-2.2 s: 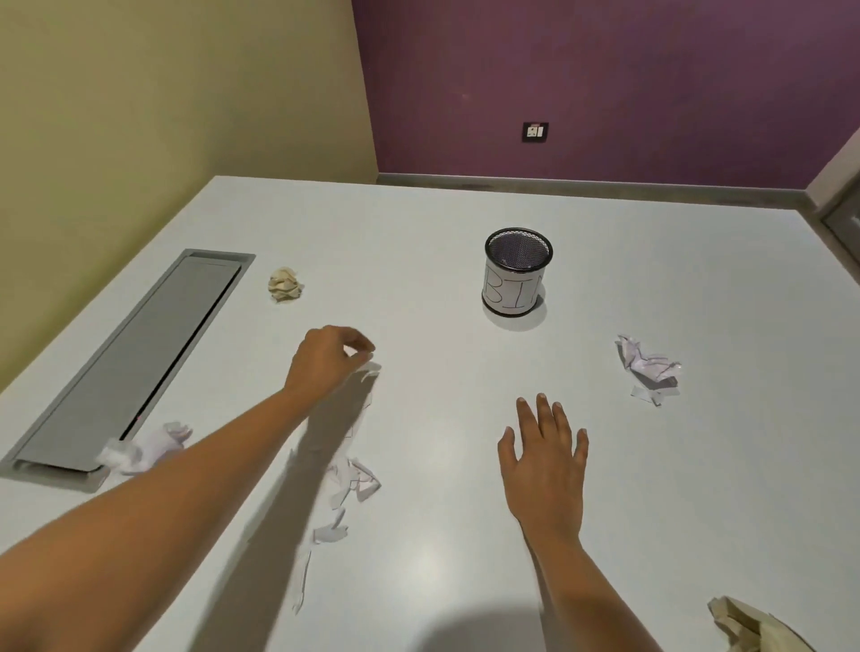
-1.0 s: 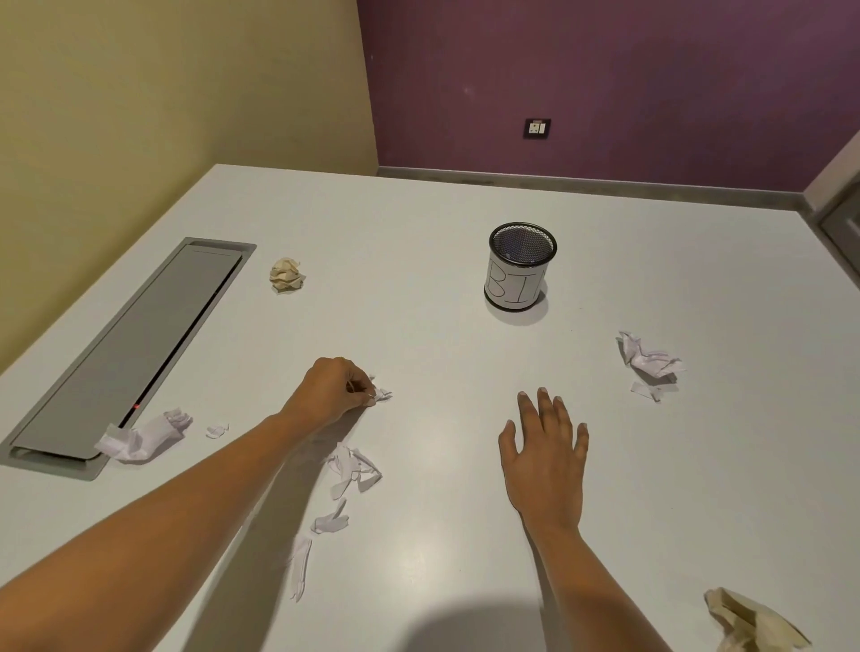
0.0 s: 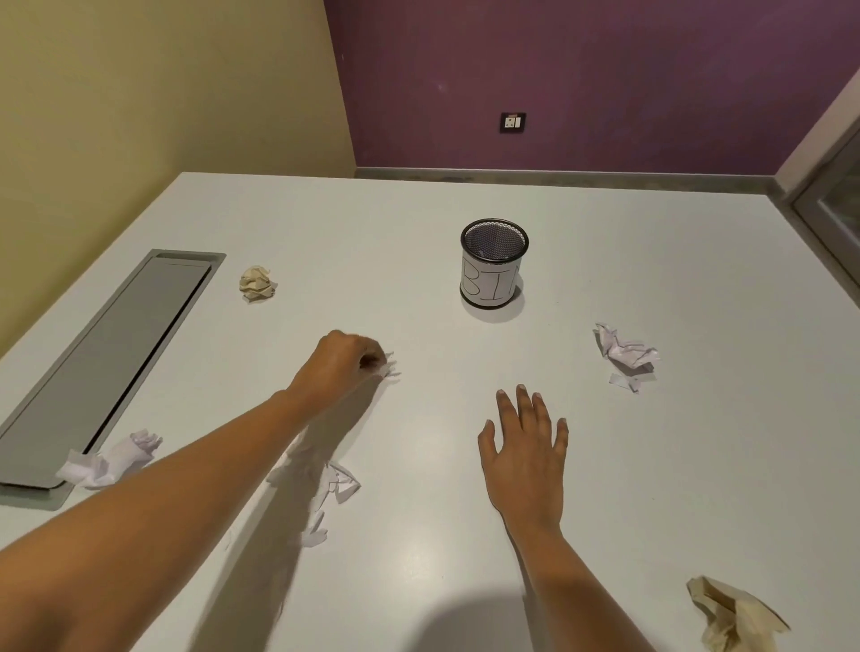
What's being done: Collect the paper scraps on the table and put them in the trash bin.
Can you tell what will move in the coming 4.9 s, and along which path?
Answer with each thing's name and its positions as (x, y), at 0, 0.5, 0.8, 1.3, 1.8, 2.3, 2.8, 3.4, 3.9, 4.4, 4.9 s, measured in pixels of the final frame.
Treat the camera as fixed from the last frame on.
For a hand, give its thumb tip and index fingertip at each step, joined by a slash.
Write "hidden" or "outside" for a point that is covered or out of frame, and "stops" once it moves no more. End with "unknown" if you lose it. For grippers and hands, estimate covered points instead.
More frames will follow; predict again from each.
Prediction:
small white paper scrap: (386, 366) (496, 223) hidden hidden hidden hidden hidden hidden hidden hidden hidden
crumpled white paper: (110, 461) (110, 461) (110, 461) (110, 461) (110, 461) (110, 461) (139, 457) (278, 289) (492, 215) (519, 238) (513, 243)
left hand: (372, 362)/(379, 361) (479, 217)/(487, 222) (480, 227)/(499, 214) (404, 260)/(419, 253) (152, 402)/(160, 389) (184, 464)/(170, 415) (130, 469)/(120, 461) (279, 303)/(282, 278) (494, 211)/(489, 203) (502, 233)/(518, 237) (511, 234)/(500, 237)

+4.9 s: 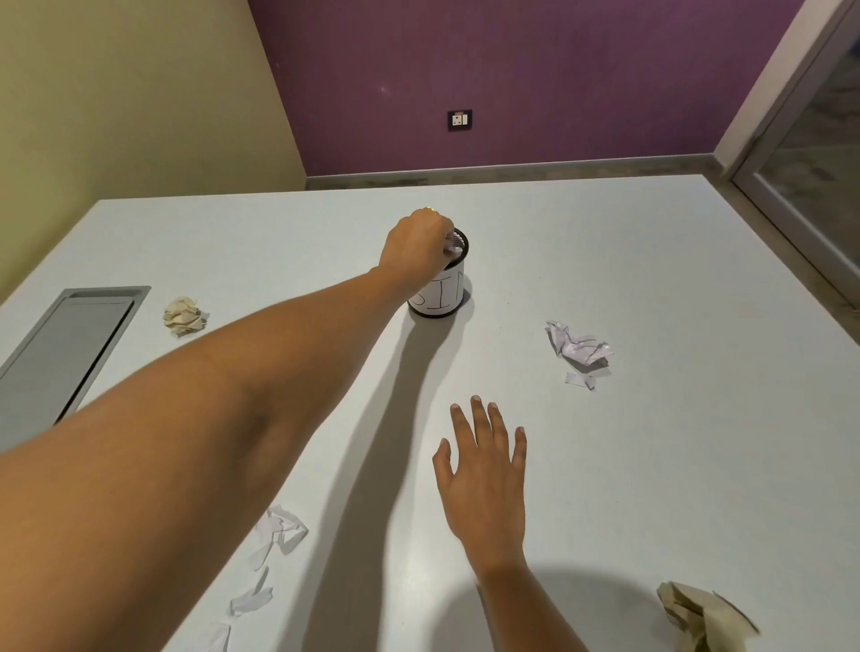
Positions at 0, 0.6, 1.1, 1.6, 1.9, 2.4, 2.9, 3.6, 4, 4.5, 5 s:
folded white paper scrap: (289, 530) (289, 530) (289, 530) (289, 530) (289, 530) (289, 530) (284, 532) (315, 522) (367, 455) (431, 250) hidden
left hand: (448, 239)/(438, 242) (426, 251)/(426, 247) (443, 239)/(431, 247) (354, 277)/(364, 266) (213, 403)/(220, 390) (1, 598)/(29, 574) (10, 635)/(22, 605) (62, 555)/(78, 531) (240, 442)/(245, 422) (296, 391)/(299, 378) (284, 401)/(298, 384)
right hand: (452, 442)/(461, 410) (448, 448)/(461, 412) (449, 444)/(461, 410) (448, 442)/(459, 405) (446, 442)/(457, 405) (346, 484)/(354, 487) (288, 530)/(290, 534) (309, 506)/(324, 531) (363, 441)/(382, 469) (429, 247)/(432, 255) (438, 240)/(439, 235)

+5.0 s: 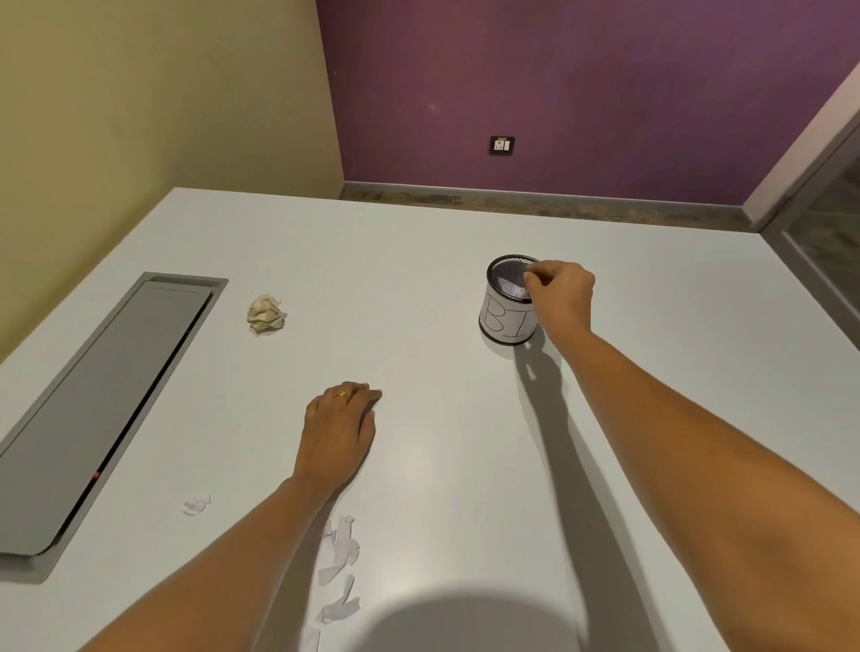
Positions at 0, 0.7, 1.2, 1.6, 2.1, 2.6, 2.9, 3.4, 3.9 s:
twisted white paper scrap: (341, 548) (341, 548) (343, 540) (370, 497) (489, 278) (518, 275) (510, 284) stops
left hand: (363, 411)/(375, 394) (293, 444)/(301, 423) stops
right hand: (532, 274)/(529, 268) (349, 518)/(356, 499) (347, 525)/(346, 521) (371, 485)/(372, 482) (492, 274)/(493, 274) (522, 269)/(529, 267) (520, 269)/(524, 267) (327, 444)/(327, 440) (298, 517)/(295, 506)

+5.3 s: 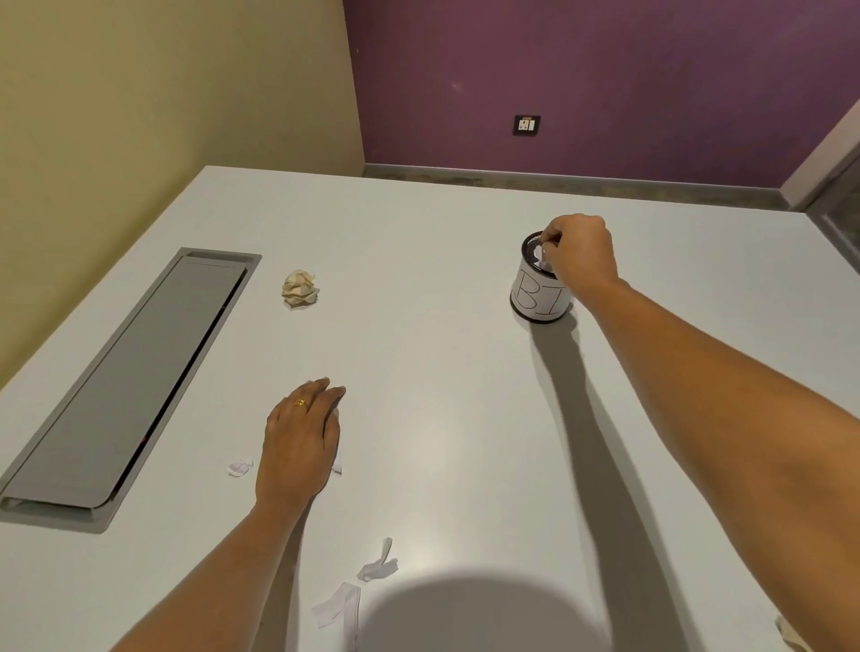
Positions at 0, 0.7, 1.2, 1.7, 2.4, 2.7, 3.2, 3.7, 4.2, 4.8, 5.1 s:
tiny crumpled white paper scrap: (241, 468) (241, 468) (241, 468) (241, 468) (331, 433) (368, 419) (428, 396) (569, 237) hidden hidden hidden
left hand: (325, 413)/(337, 395) (326, 410)/(338, 393) (330, 413)/(338, 390) (346, 462)/(310, 422) (348, 452)/(337, 414) (335, 453)/(341, 431) (416, 385)/(426, 379) (540, 240)/(565, 248) (546, 259)/(567, 220) (444, 368)/(446, 360) (347, 451)/(347, 442)
right hand: (561, 241)/(547, 239) (559, 363)/(556, 361) (558, 418)/(566, 395) (559, 420)/(568, 397) (559, 420)/(568, 398) (558, 420)/(567, 397) (559, 420)/(569, 396) (559, 419)/(567, 394) (560, 419)/(568, 394) (563, 432)/(564, 398) (534, 523)/(533, 484)

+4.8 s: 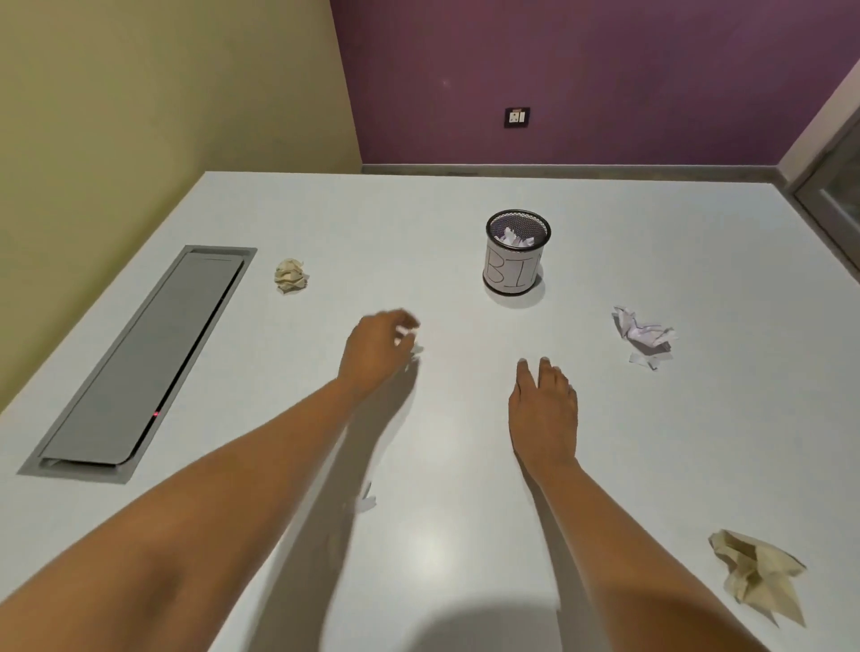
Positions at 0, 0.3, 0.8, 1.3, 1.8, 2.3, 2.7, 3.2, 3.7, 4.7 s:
pointed white paper scrap: (363, 503) (363, 503) hidden hidden hidden (501, 397) (520, 265) (525, 221) hidden hidden
white paper strip: (333, 543) (333, 543) (333, 543) (312, 555) hidden hidden hidden hidden hidden hidden
flat rectangular white paper scrap: hidden hidden hidden hidden (407, 487) (459, 459) (459, 459) (459, 459) (459, 459) (450, 412)
left hand: (414, 334)/(417, 328) (332, 409)/(333, 403) (237, 472)/(259, 462) (247, 494)/(255, 459) (291, 478)/(295, 460) (380, 430)/(373, 401) (393, 403)/(385, 378) (394, 402)/(386, 381) (395, 403)/(386, 383) (395, 405)/(385, 391)
right hand: (525, 389)/(528, 360) (498, 467)/(498, 434) (333, 540)/(334, 490) (335, 550)/(331, 547) (438, 495)/(436, 505) (512, 396)/(504, 397) (536, 271)/(517, 268) (527, 231)/(522, 206) (502, 287)/(491, 281) (451, 413)/(463, 412)

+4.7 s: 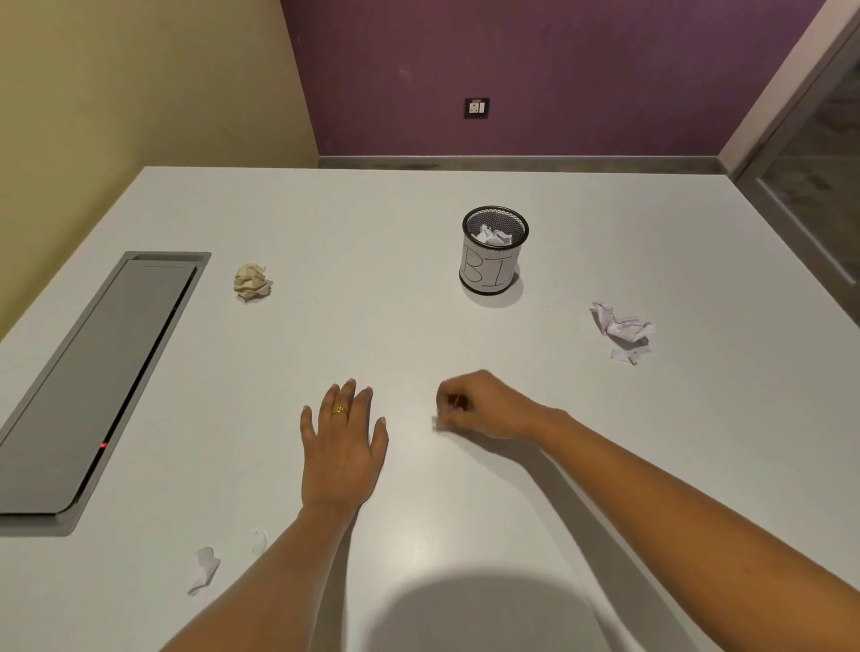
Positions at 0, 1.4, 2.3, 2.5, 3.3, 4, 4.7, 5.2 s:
small bent white paper scrap: (206, 569) (206, 569) hidden hidden (288, 559) (285, 549) (281, 538) hidden
left hand: (378, 420)/(364, 404) (374, 438)/(365, 406) (241, 556)/(249, 537) (234, 575)/(239, 613) (264, 600)/(271, 610) (263, 581)/(263, 597) (320, 561)/(306, 528) (307, 556)/(316, 545)
right hand: (438, 424)/(451, 422) (476, 422)/(474, 390) (489, 470)/(488, 428) (490, 476)/(489, 433) stops

